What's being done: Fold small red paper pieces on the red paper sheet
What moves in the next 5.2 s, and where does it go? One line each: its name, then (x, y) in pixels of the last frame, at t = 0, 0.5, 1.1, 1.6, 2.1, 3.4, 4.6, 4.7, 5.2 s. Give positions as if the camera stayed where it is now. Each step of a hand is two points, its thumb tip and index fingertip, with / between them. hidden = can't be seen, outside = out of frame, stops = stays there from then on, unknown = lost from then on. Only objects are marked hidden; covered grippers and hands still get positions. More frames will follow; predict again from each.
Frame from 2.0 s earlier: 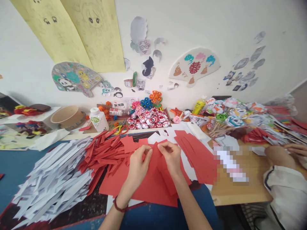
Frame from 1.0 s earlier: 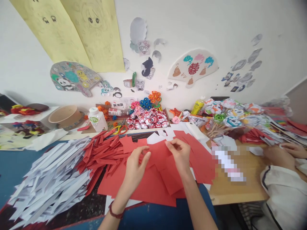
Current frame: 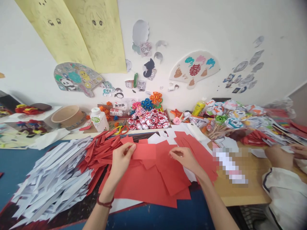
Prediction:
small red paper piece: (144, 151) (155, 153) (151, 165) (152, 172) (153, 162) (148, 149) (133, 145) (131, 145) (130, 146)
left hand: (136, 146)/(137, 149) (153, 160)/(153, 146) (150, 153)/(150, 152) (152, 155)/(153, 158) (149, 152)/(149, 153) (144, 151)/(142, 156) (133, 146)/(129, 149) (128, 144)/(123, 142) (155, 164)/(154, 169)
right hand: (171, 154)/(169, 156) (159, 150)/(167, 156) (156, 154)/(155, 156) (154, 156)/(154, 160) (158, 152)/(157, 152) (159, 153)/(155, 156) (168, 154)/(167, 153) (169, 154)/(171, 151) (168, 156)/(172, 152)

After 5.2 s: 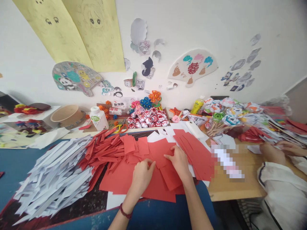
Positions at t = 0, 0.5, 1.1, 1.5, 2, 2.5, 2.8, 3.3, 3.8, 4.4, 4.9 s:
small red paper piece: (161, 153) (169, 149) (159, 150) (152, 158) (151, 159) (152, 161) (152, 164) (152, 164) (155, 171) (160, 159) (159, 150)
left hand: (155, 161)/(154, 166) (158, 163)/(158, 163) (155, 164)/(158, 154) (151, 156)/(150, 152) (151, 156)/(150, 154) (151, 155)/(151, 153) (152, 150)/(151, 153) (150, 151)/(151, 156) (156, 156)/(158, 162) (151, 158)/(152, 163) (156, 151)/(157, 151)
right hand: (167, 153)/(171, 150) (176, 149)/(179, 148) (162, 157)/(159, 160) (157, 158)/(158, 166) (157, 157)/(157, 166) (157, 158)/(159, 167) (157, 160)/(158, 169) (157, 160)/(158, 169) (156, 151)/(156, 155) (163, 143)/(162, 147) (161, 143)/(161, 147)

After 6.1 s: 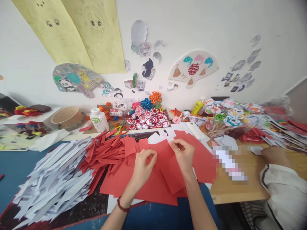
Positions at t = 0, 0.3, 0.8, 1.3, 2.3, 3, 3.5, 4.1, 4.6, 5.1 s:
small red paper piece: (163, 155) (164, 157) (161, 155) (156, 156) (156, 168) (157, 173) (158, 169) (161, 163) (160, 162) (161, 159)
left hand: (156, 154)/(158, 157) (153, 161)/(155, 165) (146, 155)/(149, 156) (156, 158)/(158, 158) (154, 159)/(150, 167) (155, 161)/(153, 168) (154, 160)/(156, 166) (155, 160)/(156, 165) (155, 161)/(154, 169) (150, 167)/(149, 177)
right hand: (170, 142)/(169, 145) (171, 141)/(170, 144) (172, 140)/(172, 143) (162, 154)/(162, 158) (160, 156)/(165, 166) (157, 155)/(158, 159) (155, 151)/(155, 155) (159, 145)/(158, 147) (160, 144)/(160, 144) (163, 140)/(163, 139)

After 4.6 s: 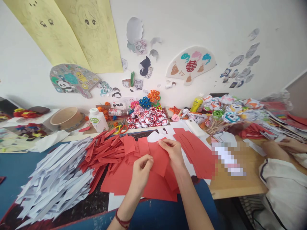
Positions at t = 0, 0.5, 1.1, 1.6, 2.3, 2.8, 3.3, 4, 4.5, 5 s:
small red paper piece: (159, 160) (160, 157) (157, 146) (150, 150) (156, 151) (156, 152) (156, 147) (155, 150) (156, 157) (154, 165)
left hand: (153, 159)/(153, 167) (149, 165)/(149, 175) (150, 152)/(151, 154) (155, 154)/(154, 156) (145, 152)/(146, 154) (151, 152)/(152, 155) (154, 159)/(156, 164) (156, 159)/(152, 166) (148, 153)/(146, 155) (153, 151)/(153, 152)
right hand: (159, 142)/(159, 143) (162, 138)/(162, 138) (170, 138)/(159, 143) (156, 148)/(159, 151) (167, 143)/(168, 146) (161, 147)/(161, 146) (156, 150)/(156, 140) (157, 153)/(152, 146) (161, 149)/(161, 146) (157, 151)/(158, 156)

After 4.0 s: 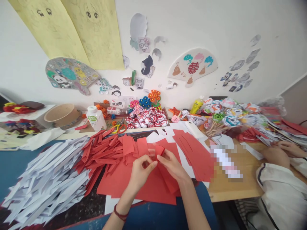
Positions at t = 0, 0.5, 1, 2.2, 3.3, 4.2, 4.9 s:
small red paper piece: (155, 151) (156, 159) (154, 167) (155, 169) (156, 163) (154, 164) (153, 155)
left hand: (156, 161)/(152, 168) (148, 155)/(146, 156) (153, 153)/(153, 154) (153, 153)/(154, 155) (151, 155)/(149, 160) (150, 154)/(143, 164) (149, 156)/(149, 158)
right hand: (158, 155)/(153, 147) (161, 150)/(161, 148) (158, 152)/(158, 158) (157, 153)/(155, 156) (163, 155)/(159, 154) (161, 154)/(157, 155) (161, 157)/(158, 157)

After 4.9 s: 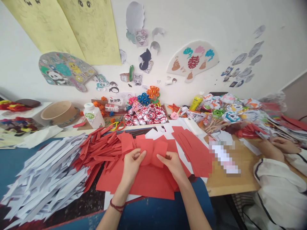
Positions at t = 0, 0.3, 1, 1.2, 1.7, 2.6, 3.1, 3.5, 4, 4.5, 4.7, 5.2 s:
small red paper piece: (151, 152) (147, 152) (138, 146) (125, 144) stops
small red paper piece: (168, 176) (168, 176) (168, 176) (168, 176) (168, 176) (159, 152) (156, 150) (151, 154) (151, 158) (151, 158) (152, 157) (156, 164)
left hand: (148, 153)/(147, 155) (144, 153)/(136, 163) (136, 147)/(134, 150) (125, 142)/(120, 138) (152, 156)/(153, 153) (141, 151)/(145, 145) (147, 158)/(152, 142) (146, 149)/(146, 146) (146, 150)/(146, 147) (146, 150)/(146, 147) (147, 150)/(146, 147) (143, 145)/(141, 153)

